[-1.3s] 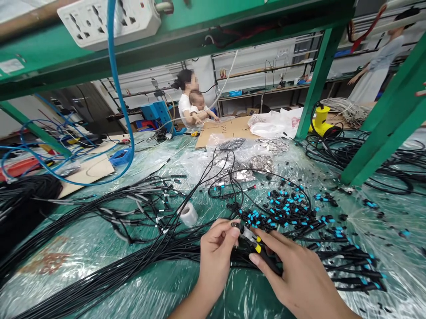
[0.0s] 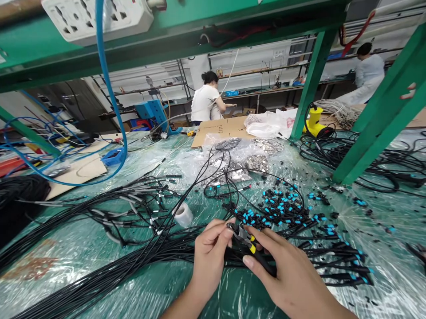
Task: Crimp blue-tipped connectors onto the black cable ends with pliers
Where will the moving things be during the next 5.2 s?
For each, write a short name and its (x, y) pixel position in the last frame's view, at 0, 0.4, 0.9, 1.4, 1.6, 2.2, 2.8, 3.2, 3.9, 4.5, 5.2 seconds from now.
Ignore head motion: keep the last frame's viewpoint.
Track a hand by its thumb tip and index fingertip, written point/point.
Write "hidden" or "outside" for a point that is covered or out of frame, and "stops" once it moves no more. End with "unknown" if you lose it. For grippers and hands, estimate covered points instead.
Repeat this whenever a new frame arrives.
black-handled pliers with yellow collars: (253, 245) (250, 248) (249, 252) (252, 258) (250, 254) (251, 254) (250, 250) (249, 257) (251, 256) (257, 240) (255, 244)
short black cable piece: (230, 227) (228, 225) (227, 228) (233, 248) (235, 248) (231, 238) (233, 237) (230, 241) (232, 245) (237, 237) (237, 237)
left hand: (230, 227)/(232, 249) (228, 225)/(231, 245) (228, 227)/(232, 228) (227, 226)/(234, 239) (227, 223)/(232, 244) (228, 225)/(228, 232) (228, 222)/(234, 228) (225, 222)/(230, 238) (226, 222)/(231, 242) (229, 218)/(233, 236) (228, 216)/(231, 238)
right hand: (249, 257)/(244, 228) (245, 261)/(235, 247) (245, 268)/(246, 271) (250, 275)/(241, 270) (249, 264)/(242, 269) (243, 273)/(245, 276) (243, 263)/(243, 264) (240, 276)/(242, 274) (250, 268)/(241, 272) (256, 249)/(251, 225) (253, 256)/(245, 241)

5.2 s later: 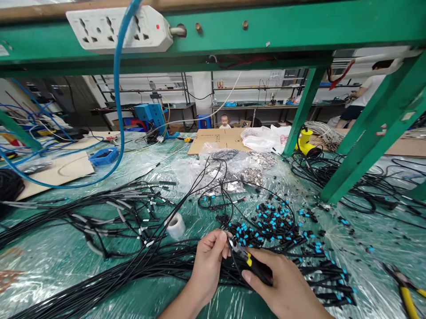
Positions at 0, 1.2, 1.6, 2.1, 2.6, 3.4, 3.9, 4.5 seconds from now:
black-handled pliers with yellow collars: (249, 260) (246, 264) (245, 266) (249, 266) (250, 266) (252, 266) (303, 212) (266, 236)
short black cable piece: (232, 253) (230, 253) (228, 247) (231, 253) (232, 258) (222, 256) (222, 238) (226, 255)
left hand: (225, 230)/(226, 253) (224, 233)/(228, 246) (228, 239)/(227, 252) (228, 237)/(229, 255) (228, 237)/(227, 258) (229, 239)/(228, 250) (231, 242)/(228, 249) (230, 238)/(231, 247)
right hand: (247, 273)/(240, 256) (246, 285)/(237, 278) (248, 286)/(240, 284) (252, 288)/(237, 272) (258, 286)/(237, 278) (259, 288)/(252, 287) (306, 224)/(294, 205) (269, 245)/(262, 221)

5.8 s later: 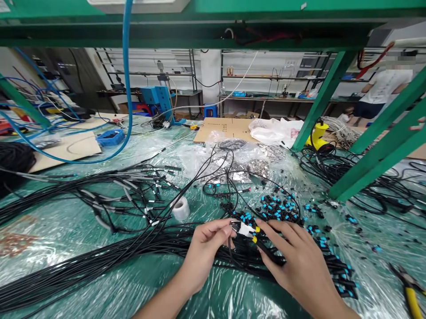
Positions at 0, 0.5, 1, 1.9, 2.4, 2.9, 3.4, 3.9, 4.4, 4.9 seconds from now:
black-handled pliers with yellow collars: (256, 235) (256, 236) (255, 236) (255, 238) (256, 244) (262, 229) (263, 229) (320, 202) (392, 198) (377, 195)
short black cable piece: (230, 241) (228, 241) (228, 241) (228, 242) (227, 242) (233, 224) (233, 224) (219, 171) hidden hidden
left hand: (232, 227)/(237, 222) (231, 226)/(237, 223) (229, 226)/(234, 221) (231, 227)/(237, 228) (230, 228)/(238, 225) (234, 229)/(236, 223) (232, 227)/(235, 222) (220, 167)/(220, 163) (238, 169)/(232, 157) (334, 261)/(336, 257)
right hand: (266, 246)/(256, 221) (263, 248)/(253, 224) (261, 248)/(255, 222) (263, 249)/(253, 223) (257, 260)/(245, 252) (267, 242)/(261, 215) (267, 241)/(261, 215) (314, 211)/(324, 189) (373, 202)/(387, 186) (367, 201)/(364, 186)

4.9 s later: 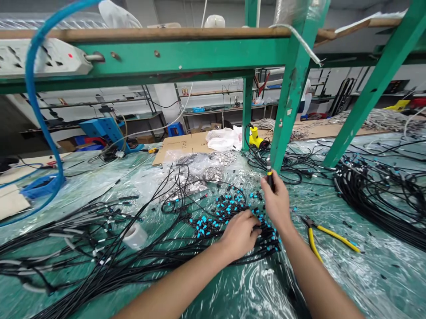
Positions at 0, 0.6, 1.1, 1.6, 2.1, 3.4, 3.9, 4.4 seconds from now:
black-handled pliers with yellow collars: (270, 175) (246, 190) (240, 191) (239, 191) (237, 194) (239, 194) (246, 187) (269, 178)
smartphone: hidden hidden hidden (168, 54) (181, 34) hidden hidden (165, 25)
left hand: (259, 231)/(262, 227) (187, 123)/(193, 119) unknown
right hand: (263, 180)/(265, 170) (246, 196)/(248, 187) (243, 198)/(244, 186) (241, 198)/(241, 185) (237, 200)/(238, 188) (240, 199)/(242, 187) (245, 194)/(249, 182) (264, 182)/(271, 171)

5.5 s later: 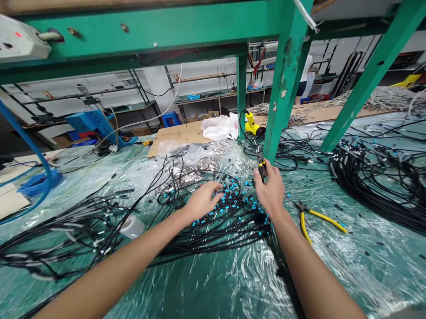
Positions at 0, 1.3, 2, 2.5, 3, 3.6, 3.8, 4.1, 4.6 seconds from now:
black-handled pliers with yellow collars: (262, 165) (238, 176) (193, 226) (191, 227) (193, 228) (192, 228) (192, 228) (192, 230) (194, 236)
small black cable end with connector: (220, 189) (179, 195) (166, 214) (169, 217) (169, 218) (170, 219) (170, 219) (170, 218) (171, 224)
left hand: (221, 195)/(222, 191) (181, 197)/(184, 199) (162, 220)/(168, 214) (165, 224)/(172, 217) (167, 224)/(173, 217) (166, 225)/(174, 217) (166, 225)/(174, 217) (167, 225)/(174, 218) (167, 232)/(174, 224)
right hand: (257, 171)/(264, 159) (232, 184)/(233, 180) (191, 238)/(190, 221) (188, 240)/(187, 221) (190, 241)/(191, 219) unknown

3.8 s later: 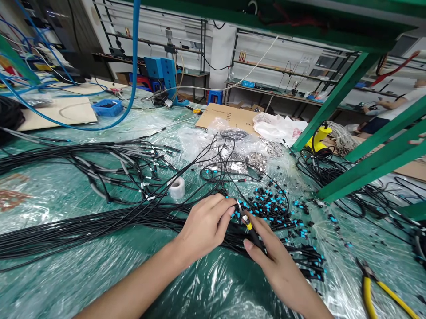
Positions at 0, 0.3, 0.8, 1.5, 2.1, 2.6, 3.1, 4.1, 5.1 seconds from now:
black-handled pliers with yellow collars: (250, 226) (250, 228) (260, 241) (260, 257) (249, 245) (252, 241) (249, 233) (241, 217) (240, 217)
small black cable end with connector: (235, 206) (236, 205) (246, 216) (249, 224) (239, 220) (239, 213) (228, 194) stops
left hand: (231, 210)/(238, 206) (232, 211)/(239, 206) (241, 223)/(248, 218) (244, 230)/(249, 229) (236, 219)/(239, 223) (236, 215)/(239, 215) (228, 199)/(231, 194) stops
right hand: (246, 239)/(245, 214) (247, 237)/(245, 214) (252, 250)/(250, 226) (248, 263)/(251, 272) (239, 249)/(246, 260) (244, 246)/(249, 257) unknown

